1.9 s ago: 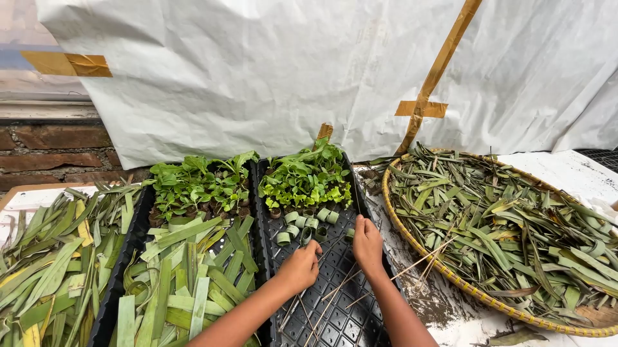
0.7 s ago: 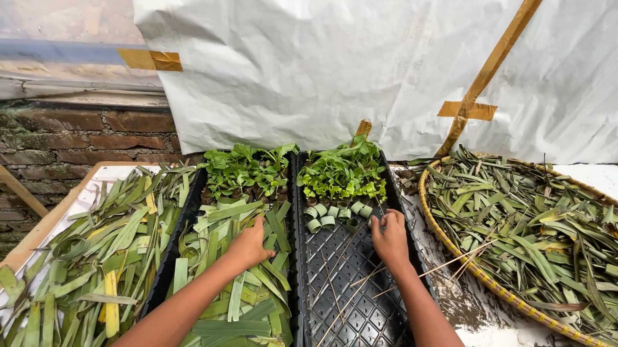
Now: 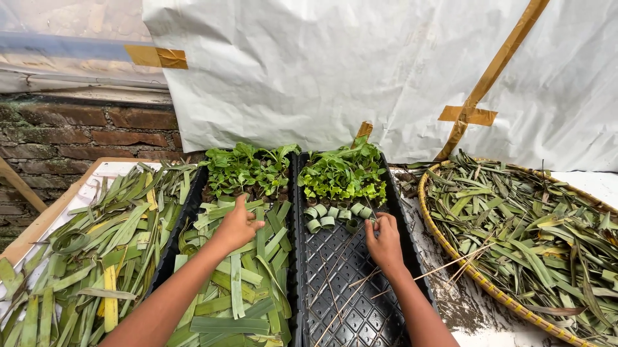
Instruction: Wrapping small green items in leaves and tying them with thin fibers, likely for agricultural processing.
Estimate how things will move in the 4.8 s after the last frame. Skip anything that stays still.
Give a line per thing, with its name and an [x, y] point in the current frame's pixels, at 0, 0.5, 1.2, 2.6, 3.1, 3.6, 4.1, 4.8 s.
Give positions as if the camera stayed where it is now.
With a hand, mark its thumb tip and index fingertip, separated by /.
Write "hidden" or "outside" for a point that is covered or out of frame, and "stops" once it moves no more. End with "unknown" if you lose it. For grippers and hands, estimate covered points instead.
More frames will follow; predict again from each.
thin brown stick: [374, 215] [366, 217] [339, 235] [332, 221] [317, 259] [351, 231] [357, 215] [367, 222]
green leaf strip: hidden hidden hidden [316, 229] [333, 220] [340, 220] [343, 227] [355, 243]
left hand: [261, 223]/[246, 197] [244, 242]/[241, 217] [243, 225]/[238, 201] [318, 227]/[319, 217] [336, 225]/[327, 213] [339, 229]/[338, 220] [341, 231]/[342, 219] [350, 244]/[359, 231]
right hand: [368, 221]/[376, 231] [359, 214]/[369, 227] [335, 239]/[346, 250] [335, 236]/[354, 243] [334, 243]/[339, 242] [344, 232]/[367, 235] [347, 239]/[369, 240] [359, 240]/[377, 237]

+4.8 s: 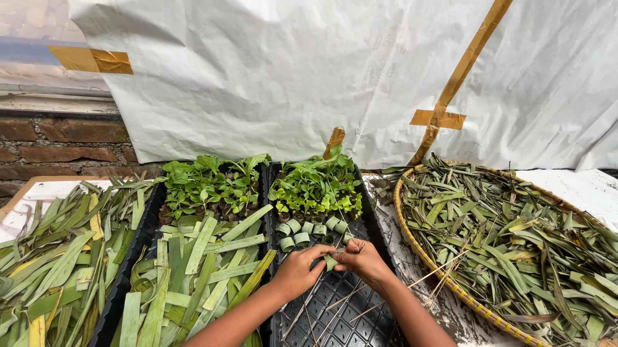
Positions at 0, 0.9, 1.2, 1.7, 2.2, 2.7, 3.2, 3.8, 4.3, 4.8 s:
thin brown stick: [343, 237] [345, 237] [345, 225] [352, 225] [350, 228] [340, 240] [342, 240] [340, 244] [343, 239] [343, 237]
green leaf strip: [330, 261] [323, 260] [320, 252] [325, 256] [323, 253] [322, 262] [323, 264] [326, 259] [330, 254] [325, 252]
left hand: [325, 264]/[335, 249] [323, 264]/[320, 239] [318, 259]/[316, 236] [319, 257]/[323, 236] [318, 258]/[321, 233] [318, 264]/[322, 249] [317, 262]/[318, 249] [320, 260]/[318, 243] [325, 258]/[320, 235] [321, 257]/[312, 233]
right hand: [335, 256]/[354, 253] [326, 260]/[351, 259] [327, 261]/[349, 256] [330, 256]/[352, 253] [330, 257]/[350, 255] [324, 259]/[347, 264] [323, 263]/[348, 261] [324, 266]/[350, 259] [326, 263]/[354, 256] [328, 257]/[354, 257]

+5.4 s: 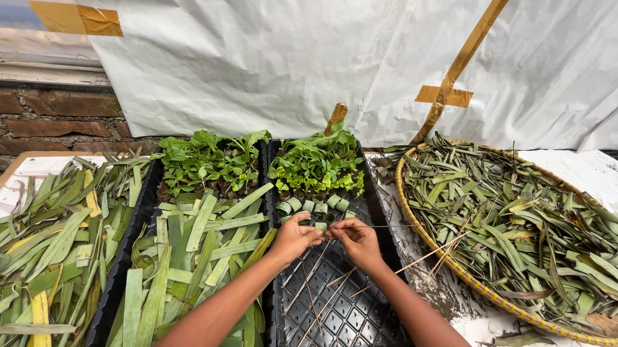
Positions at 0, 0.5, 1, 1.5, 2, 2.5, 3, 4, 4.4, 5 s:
thin brown stick: [372, 227] [369, 235] [369, 252] [361, 264] [365, 250] [366, 254] [367, 246] [364, 226] stops
right hand: [334, 229]/[334, 226] [328, 234]/[336, 234] [326, 234]/[332, 236] [327, 240]/[332, 243] [328, 230]/[332, 233] [329, 231]/[333, 236] [330, 230]/[335, 234] [334, 224]/[341, 223] stops

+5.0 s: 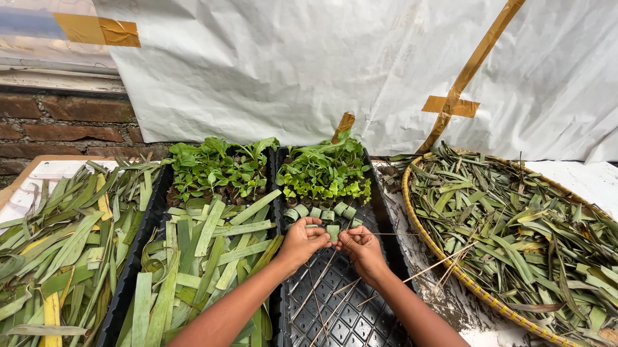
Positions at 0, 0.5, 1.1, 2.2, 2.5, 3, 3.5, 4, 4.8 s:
thin brown stick: [375, 233] [374, 235] [375, 236] [375, 239] [375, 239] [375, 242] [376, 256] [375, 222] [371, 217]
right hand: [341, 233]/[349, 232] [338, 237]/[345, 236] [339, 236]/[349, 237] [339, 237]/[347, 236] [337, 239]/[345, 237] [338, 241]/[347, 245] [337, 240]/[344, 246] [352, 229]/[349, 217] [351, 227]/[350, 221]

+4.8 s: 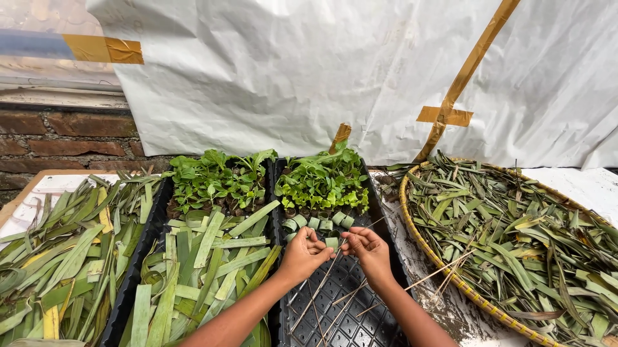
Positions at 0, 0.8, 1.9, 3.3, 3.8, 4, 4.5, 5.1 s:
thin brown stick: [369, 227] [377, 246] [373, 227] hidden [314, 245] [290, 220] [241, 223] [287, 217]
green leaf strip: hidden hidden hidden hidden [248, 244] [237, 245] [223, 244] [249, 249]
left hand: [330, 250]/[316, 243] [327, 245]/[310, 238] [329, 249]/[312, 243] [258, 251]/[258, 244] [245, 253]/[249, 228] [236, 261]/[239, 233] [225, 255]/[216, 227] [237, 258]/[238, 231]
right hand: [350, 237]/[349, 231] [345, 244]/[352, 248] [345, 238]/[343, 247] unknown

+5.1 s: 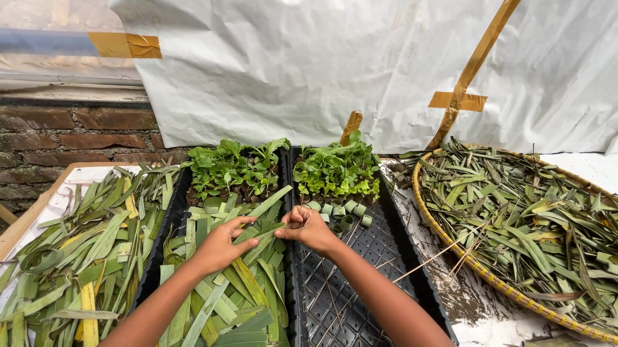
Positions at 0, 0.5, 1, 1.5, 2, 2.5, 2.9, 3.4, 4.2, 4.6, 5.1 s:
thin brown stick: [300, 203] [313, 202] hidden hidden hidden hidden hidden hidden hidden hidden hidden
green leaf strip: [265, 234] [275, 227] [328, 233] [331, 224] [331, 226] [331, 225] [333, 235] [337, 239] [336, 221] [345, 234] [333, 241]
left hand: [253, 243]/[253, 217] [262, 243]/[256, 215] [306, 220]/[324, 213] [331, 232]/[325, 208] [329, 232]/[322, 207] [329, 237]/[324, 215] [333, 244]/[334, 238] [336, 241]/[326, 249] [334, 240]/[333, 250] [337, 252]/[334, 253] [331, 240]/[330, 222]
right hand: [275, 232]/[300, 222] [293, 218]/[317, 216] [333, 229]/[358, 227] [341, 217]/[369, 218] [336, 226]/[359, 229] [344, 220]/[361, 226] [339, 224]/[360, 227] [337, 230]/[355, 235] [344, 223]/[360, 227] [354, 215]/[375, 223] [345, 230]/[370, 230]

